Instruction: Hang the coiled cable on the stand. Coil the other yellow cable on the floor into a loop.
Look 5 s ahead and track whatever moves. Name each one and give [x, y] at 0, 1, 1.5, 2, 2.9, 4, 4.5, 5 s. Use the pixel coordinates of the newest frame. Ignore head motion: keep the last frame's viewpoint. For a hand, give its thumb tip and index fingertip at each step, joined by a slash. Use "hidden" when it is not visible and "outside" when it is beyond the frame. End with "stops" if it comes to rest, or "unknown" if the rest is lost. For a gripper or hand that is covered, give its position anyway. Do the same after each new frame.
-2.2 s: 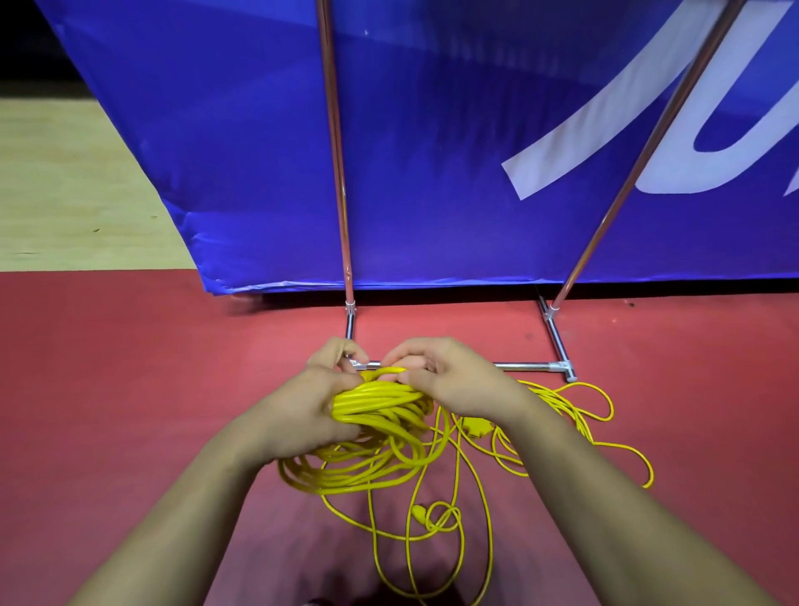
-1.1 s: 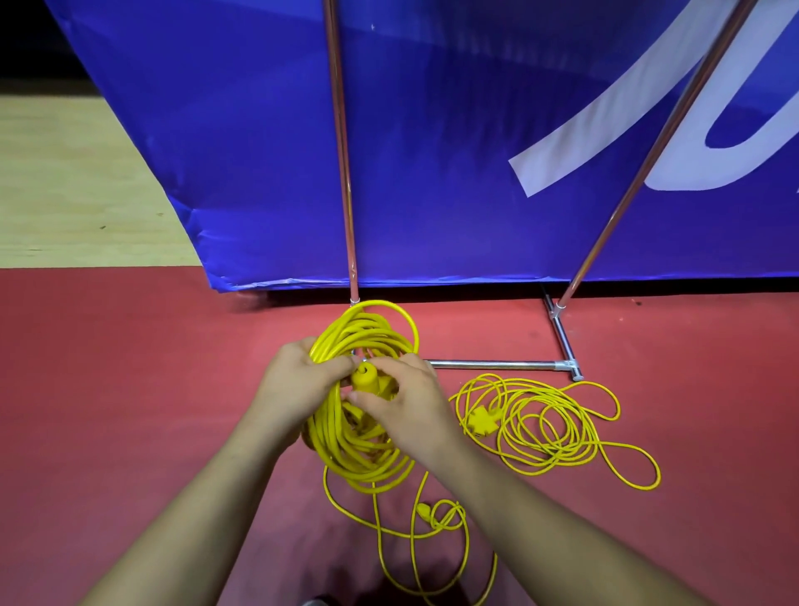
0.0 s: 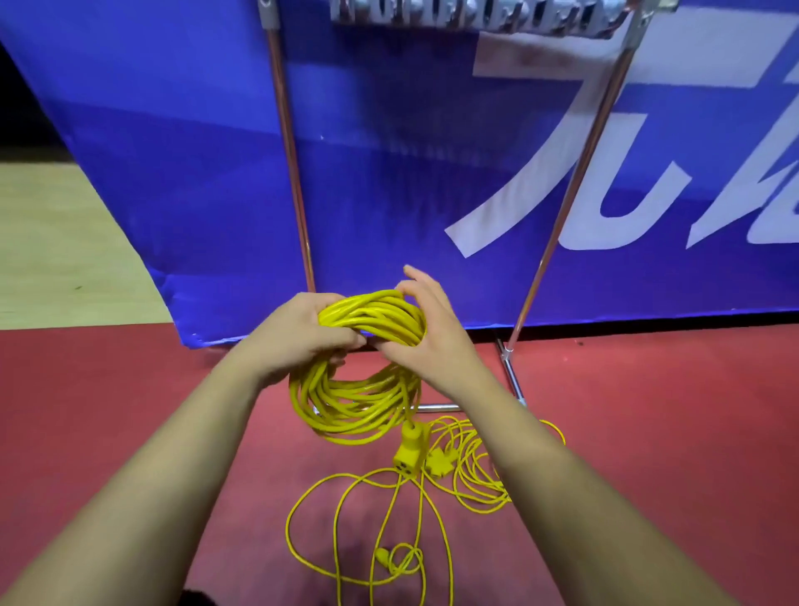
yellow extension cable: [360, 381] [360, 78] [374, 55] [365, 68] [390, 155] stops
yellow extension cable: [424, 494] [424, 494] [424, 494] [424, 494] [424, 494] [424, 494] [417, 456] [404, 421]
left hand: [362, 343]/[354, 336] [318, 10]/outside outside [346, 16]/outside [313, 38]/[292, 8] [371, 501]/[367, 504] [386, 556]/[389, 548] [388, 442]/[394, 434]
right hand: [377, 344]/[390, 292] [404, 10]/outside outside [401, 8]/outside [428, 52]/[438, 39] [413, 523]/[419, 523] [411, 558]/[402, 551] [415, 446]/[409, 441]

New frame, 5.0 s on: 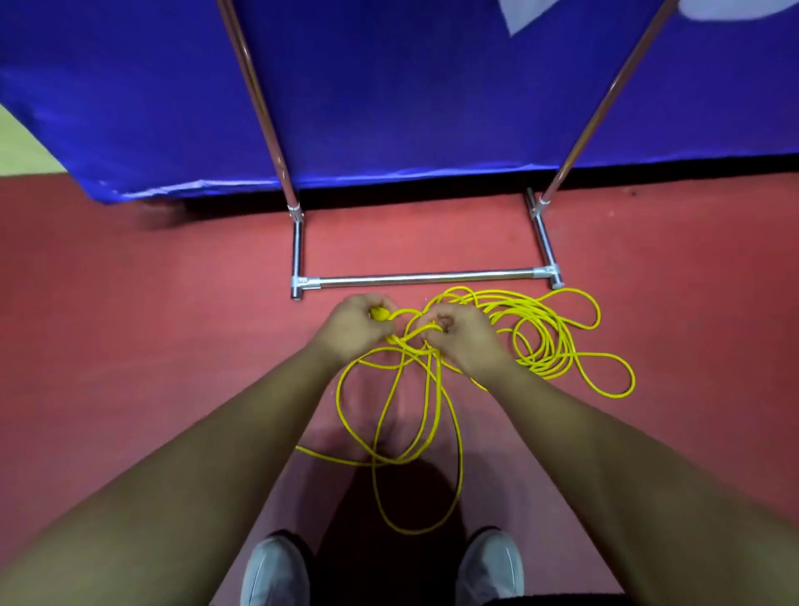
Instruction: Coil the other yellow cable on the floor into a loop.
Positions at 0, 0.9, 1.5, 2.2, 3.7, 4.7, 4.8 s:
yellow extension cable: [439, 362] [420, 376] [421, 372] [428, 367] [425, 364] [431, 388] [432, 386]
left hand: [389, 332]/[397, 322] [345, 218]/[337, 158] [370, 285]/[375, 275] [352, 258]/[359, 258] [323, 224]/[349, 233] [324, 300]/[302, 345] [300, 260]/[275, 309]
right hand: [428, 336]/[418, 331] [405, 253]/[403, 243] [428, 248]/[416, 238] [385, 311]/[365, 251] [456, 227]/[451, 223] [440, 241]/[435, 230] [445, 247]/[445, 251]

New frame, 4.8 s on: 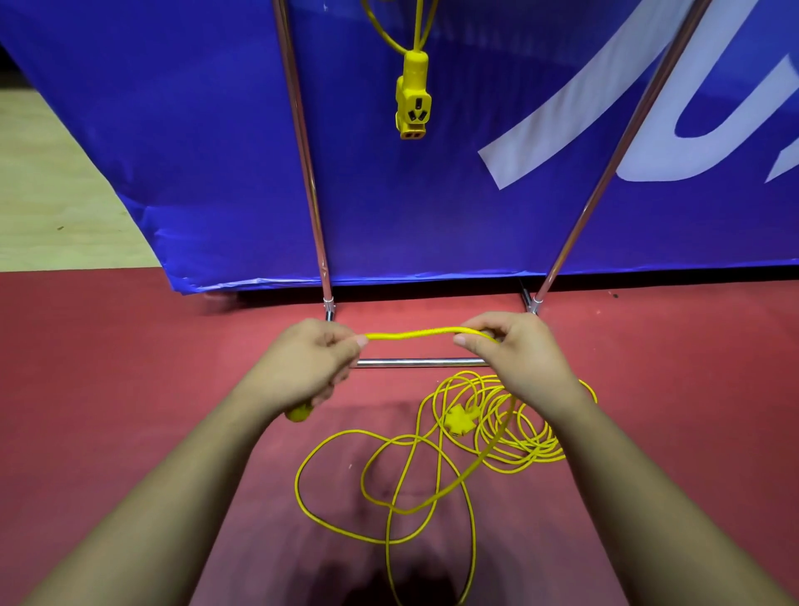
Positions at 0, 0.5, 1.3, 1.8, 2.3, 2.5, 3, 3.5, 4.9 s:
yellow extension cable: [447, 437] [442, 440] [423, 444] [427, 436] [425, 439] [417, 432] [411, 443] [416, 437] [400, 436]
left hand: [366, 341]/[349, 371] [316, 307]/[313, 342] [341, 346]/[348, 373] [334, 325]/[349, 347] [358, 363]/[365, 390] [324, 325]/[331, 348] [362, 378]/[377, 409] [340, 368]/[363, 396] [340, 342]/[332, 377]
right hand: [455, 336]/[456, 338] [489, 336]/[496, 343] [443, 418]/[436, 430] [435, 364]/[435, 368] [382, 366]/[380, 366] [423, 364]/[425, 374] [368, 378]/[365, 367] [412, 367]/[405, 364] [424, 366]/[427, 372]

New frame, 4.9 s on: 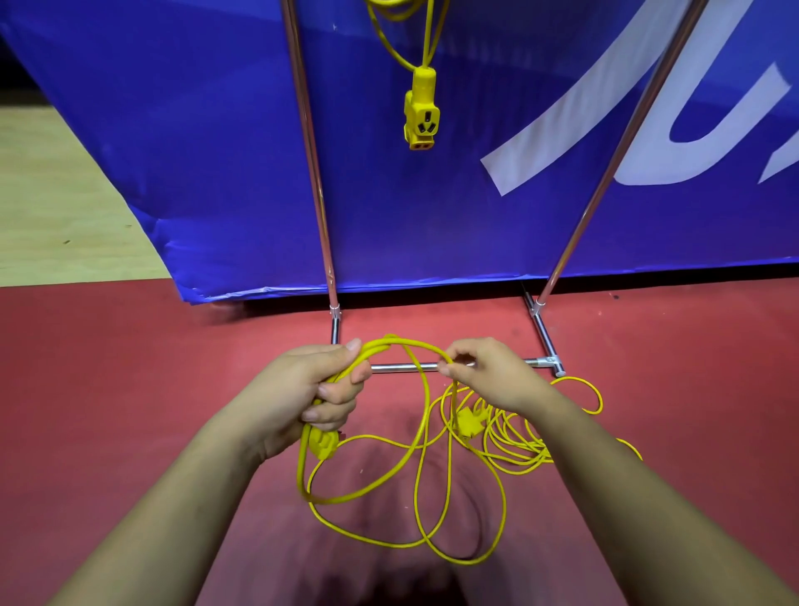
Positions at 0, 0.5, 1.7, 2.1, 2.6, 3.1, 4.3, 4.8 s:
yellow extension cable: [422, 435] [415, 416] [441, 428] [417, 413] [419, 429] [416, 422] [405, 430] [419, 423]
left hand: [365, 345]/[359, 379] [323, 312]/[334, 347] [367, 369]/[379, 397] [334, 309]/[342, 333] [351, 346]/[364, 377] [371, 337]/[372, 361] [338, 318]/[338, 356] [318, 308]/[347, 323]
right hand: [439, 368]/[442, 373] [459, 381]/[472, 380] [425, 350]/[420, 352] [432, 378]/[438, 385] [456, 346]/[453, 342] [427, 368]/[442, 377] [461, 375]/[467, 377] [469, 330]/[474, 336]

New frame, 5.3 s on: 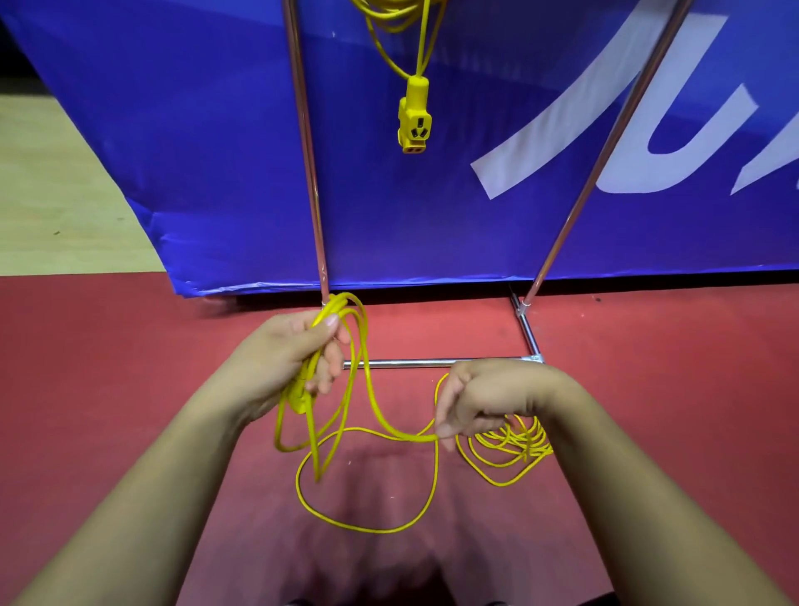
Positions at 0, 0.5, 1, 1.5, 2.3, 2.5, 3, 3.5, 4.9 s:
yellow extension cable: [387, 425] [406, 420] [393, 421] [391, 424] [383, 427] [378, 428] [384, 416] [390, 404] [375, 407]
left hand: [340, 317]/[348, 343] [345, 322]/[354, 339] [369, 357]/[375, 376] [340, 345]/[346, 371] [337, 347]/[345, 373] [355, 359]/[357, 386] [357, 351]/[339, 363] [315, 308]/[308, 333] [358, 359]/[356, 376]
right hand: [441, 435]/[447, 446] [444, 356]/[444, 355] [384, 353]/[388, 356] [438, 344]/[435, 338] [429, 367]/[435, 359] [405, 356]/[412, 351] [416, 376]/[426, 384] [448, 392]/[463, 392] [447, 325]/[444, 325]

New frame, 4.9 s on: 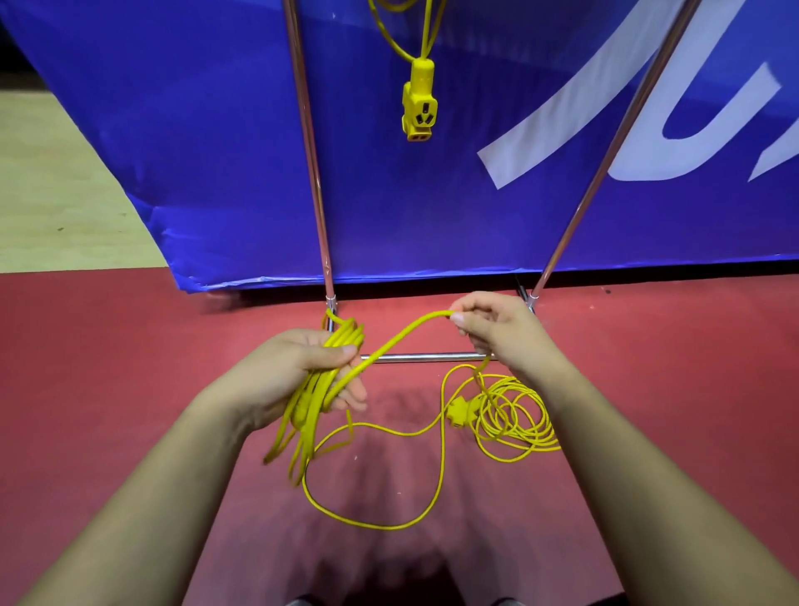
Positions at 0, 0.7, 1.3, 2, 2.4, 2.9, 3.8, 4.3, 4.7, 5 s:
yellow extension cable: [381, 406] [383, 410] [387, 415] [382, 424] [372, 420] [389, 414] [357, 406] [367, 414] [373, 425] [375, 407]
left hand: [363, 356]/[361, 374] [356, 335]/[349, 350] [357, 340]/[359, 352] [357, 353]/[355, 366] [360, 352]/[369, 379] [355, 323]/[354, 345] [364, 340]/[371, 354] [352, 357]/[356, 371] [368, 359]/[371, 378] [346, 335]/[340, 346]
right hand: [454, 320]/[451, 320] [421, 359]/[421, 354] [397, 384]/[416, 389] [381, 371]/[394, 373] [417, 351]/[408, 350] [438, 356]/[445, 365] [389, 396]/[393, 412] [450, 334]/[449, 335] [368, 361]/[376, 372] [417, 380]/[427, 390]

